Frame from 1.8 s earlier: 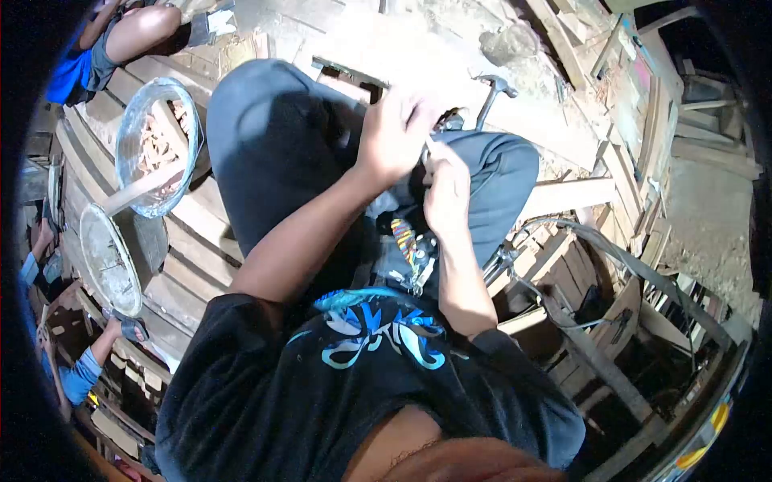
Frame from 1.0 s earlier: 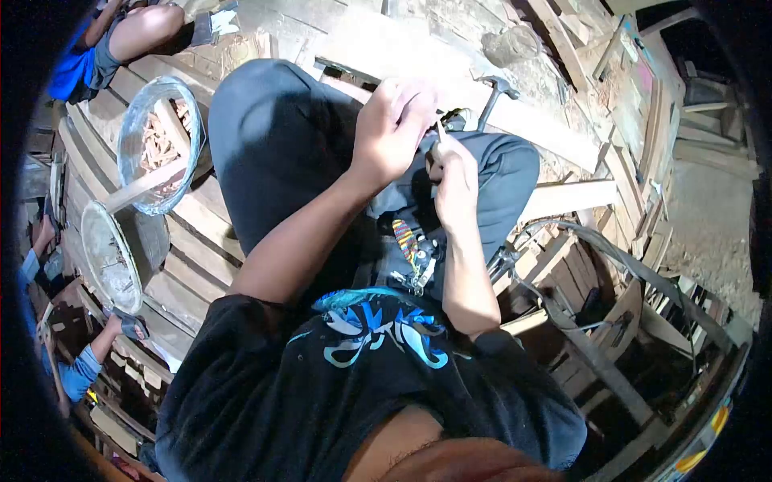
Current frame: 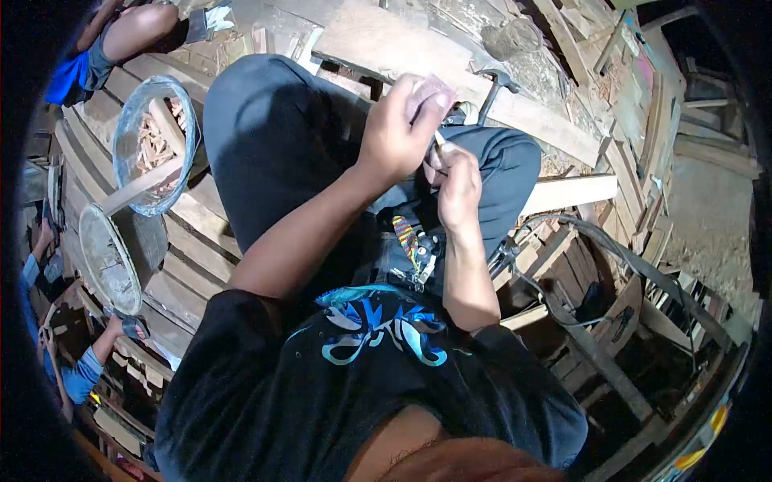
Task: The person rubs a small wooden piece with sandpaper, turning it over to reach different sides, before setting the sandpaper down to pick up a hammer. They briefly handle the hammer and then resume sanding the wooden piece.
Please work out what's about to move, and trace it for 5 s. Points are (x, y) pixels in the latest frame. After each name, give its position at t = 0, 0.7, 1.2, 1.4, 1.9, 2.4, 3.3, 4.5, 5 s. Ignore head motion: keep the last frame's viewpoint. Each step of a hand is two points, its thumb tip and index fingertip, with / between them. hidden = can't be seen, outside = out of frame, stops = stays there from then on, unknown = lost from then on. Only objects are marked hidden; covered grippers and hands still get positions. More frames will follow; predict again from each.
reddish sandpaper piece: (432, 96) (401, 79) (428, 94) (429, 101) (422, 96) (420, 99) (440, 118) (429, 101) (434, 104)
left hand: (440, 99)/(431, 89) (409, 84)/(406, 78) (443, 106)/(437, 94) (439, 102)/(432, 89) (433, 99)/(430, 86) (437, 99)/(432, 92) (438, 116)/(439, 105) (434, 102)/(430, 97) (441, 105)/(437, 95)
right hand: (450, 147)/(437, 174) (447, 147)/(440, 175) (439, 152)/(429, 164) (438, 149)/(422, 158) (436, 152)/(423, 164) (439, 157)/(425, 165) (443, 147)/(427, 151) (440, 157)/(423, 165) (440, 153)/(424, 165)

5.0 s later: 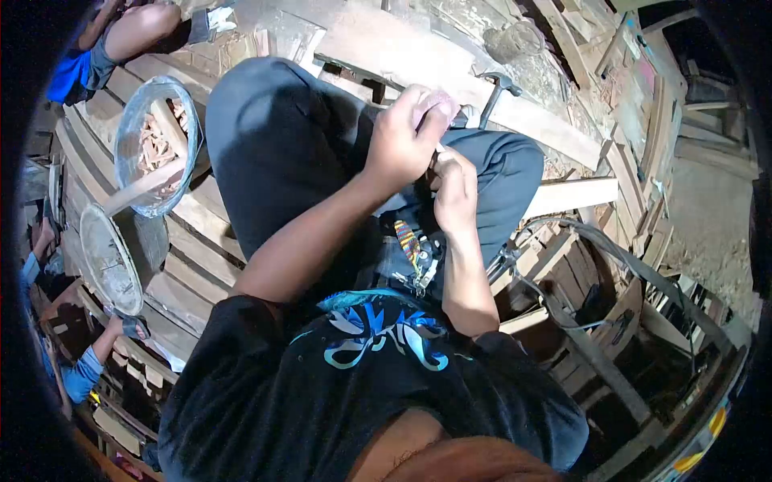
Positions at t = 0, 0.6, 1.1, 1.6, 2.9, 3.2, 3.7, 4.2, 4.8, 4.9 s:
reddish sandpaper piece: (437, 108) (444, 122) (438, 116) (441, 122) (442, 121) (439, 113) (442, 119) (442, 120) (438, 114) (439, 115)
left hand: (444, 109)/(440, 100) (453, 128)/(444, 120) (447, 118)/(446, 114) (449, 125)/(439, 118) (452, 122)/(448, 115) (451, 115)/(443, 106) (448, 119)/(442, 110) (441, 120)/(437, 112) (443, 117)/(435, 109) (455, 116)/(449, 107)

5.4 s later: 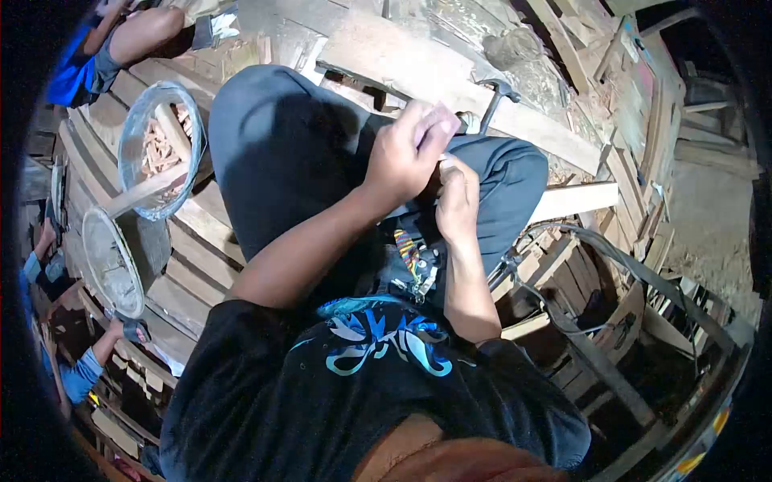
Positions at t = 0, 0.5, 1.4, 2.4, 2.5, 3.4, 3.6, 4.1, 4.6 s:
reddish sandpaper piece: (438, 124) (438, 124) (437, 122) (402, 98) (409, 109) (408, 150) (401, 154) (392, 135) (369, 124)
small thin wooden piece: (443, 158) (441, 157) hidden (439, 135) (440, 126) (454, 138) (443, 134) (432, 134) (411, 135)
left hand: (442, 127)/(437, 122) (442, 126)/(438, 116) (447, 119)/(443, 114) (411, 78)/(414, 82) (425, 97)/(424, 87) (431, 147)/(428, 121) (428, 149)/(418, 122) (402, 123)/(403, 106) (388, 110)/(387, 92)
right hand: (442, 166)/(430, 176) (443, 163)/(428, 167) (446, 160)/(431, 169) (435, 149)/(430, 146) (445, 145)/(447, 132) (465, 133)/(476, 110) (430, 145)/(435, 123) (425, 155)/(430, 138) (417, 168)/(412, 159)

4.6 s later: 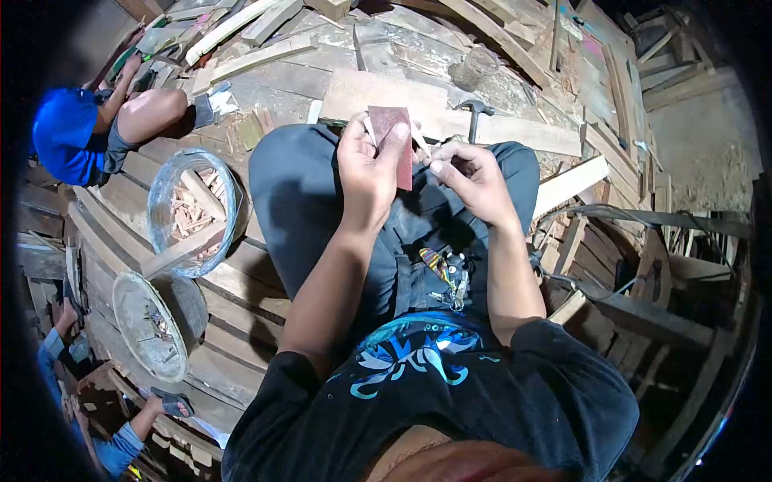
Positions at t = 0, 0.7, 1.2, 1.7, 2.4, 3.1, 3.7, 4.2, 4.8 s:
reddish sandpaper piece: (391, 139) (409, 115) (402, 117) (398, 116) (419, 131) (423, 128) (418, 124) (421, 130) (414, 124)
small thin wooden piece: (421, 143) (425, 134) (420, 138) (421, 147) hidden hidden (438, 153) (438, 156) hidden
left hand: (402, 124)/(397, 114) (418, 114)/(402, 111) (411, 112)/(400, 111) (410, 118)/(395, 116) (431, 132)/(412, 122) (430, 128)/(418, 125) (430, 127)/(415, 113) (429, 131)/(415, 122) (425, 124)/(414, 119)
right hand: (432, 166)/(426, 162) (429, 141)/(423, 144) (425, 148)/(417, 161) (429, 150)/(414, 163) (435, 152)/(432, 175) (436, 155)/(433, 175) (437, 149)/(435, 172) (435, 152)/(433, 171) (434, 152)/(425, 164)

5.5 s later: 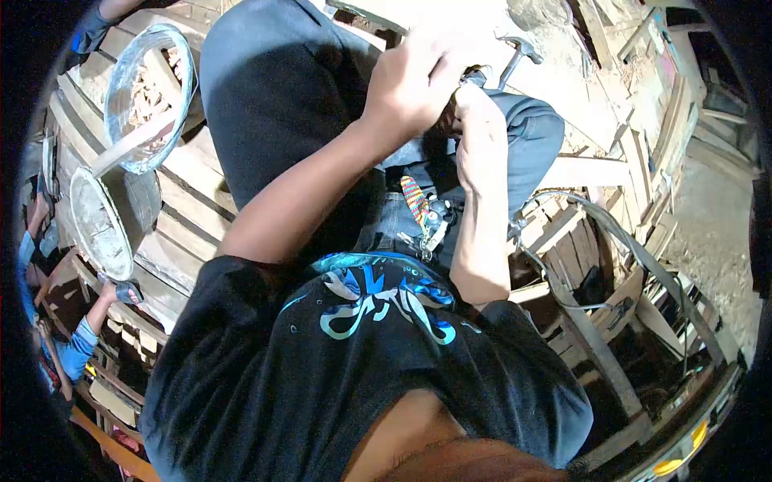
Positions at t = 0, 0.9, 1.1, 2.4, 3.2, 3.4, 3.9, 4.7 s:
reddish sandpaper piece: (454, 51) (410, 31) (445, 55) (459, 56) (456, 65) (455, 64) (456, 74) (450, 56)
small thin wooden piece: hidden (450, 97) (471, 100) (466, 88) (463, 97) (461, 98) hidden hidden
left hand: (471, 51)/(463, 35) (417, 24)/(419, 27) (466, 53)/(467, 30) (466, 52)/(466, 51) (465, 56)/(460, 57) (461, 56)/(453, 54) (464, 62)/(449, 61) (460, 46)/(446, 54)
right hand: (463, 92)/(448, 112) (463, 106)/(465, 141) (489, 103)/(465, 124) (463, 92)/(462, 91) (464, 101)/(460, 96) (461, 107)/(459, 98) (461, 109)/(463, 95) (457, 99)/(459, 90)

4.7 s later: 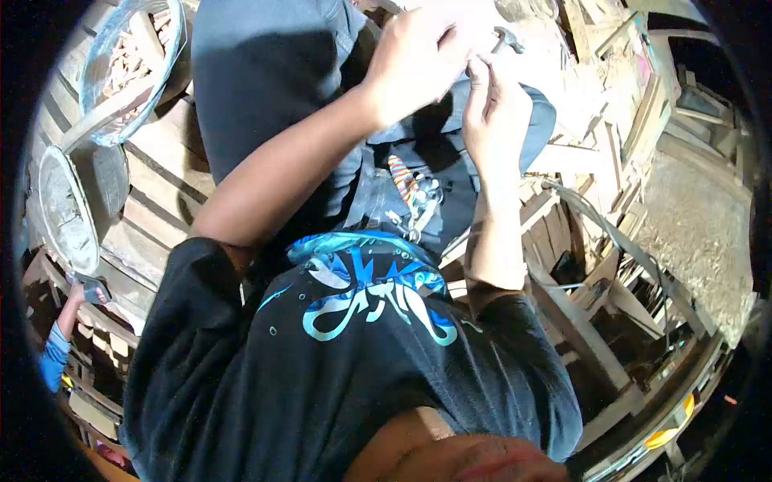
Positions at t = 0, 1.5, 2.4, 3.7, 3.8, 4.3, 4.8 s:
reddish sandpaper piece: (470, 24) (460, 19) (469, 25) (474, 29) (464, 19) (471, 33) (453, 20)
small thin wooden piece: hidden (462, 59) hidden (483, 59) (463, 61) (483, 52) (460, 56)
left hand: (483, 16)/(465, 23) (472, 10)/(464, 16) (478, 13)/(467, 19) (481, 12)/(472, 20) outside/(463, 8) (478, 7)/(474, 20) (473, 0)/(465, 12)
right hand: (467, 67)/(469, 60) (467, 69)/(464, 60) (473, 68)/(470, 55) (484, 60)/(479, 52) (463, 74)/(464, 63) (473, 64)/(475, 51) (457, 68)/(459, 59)

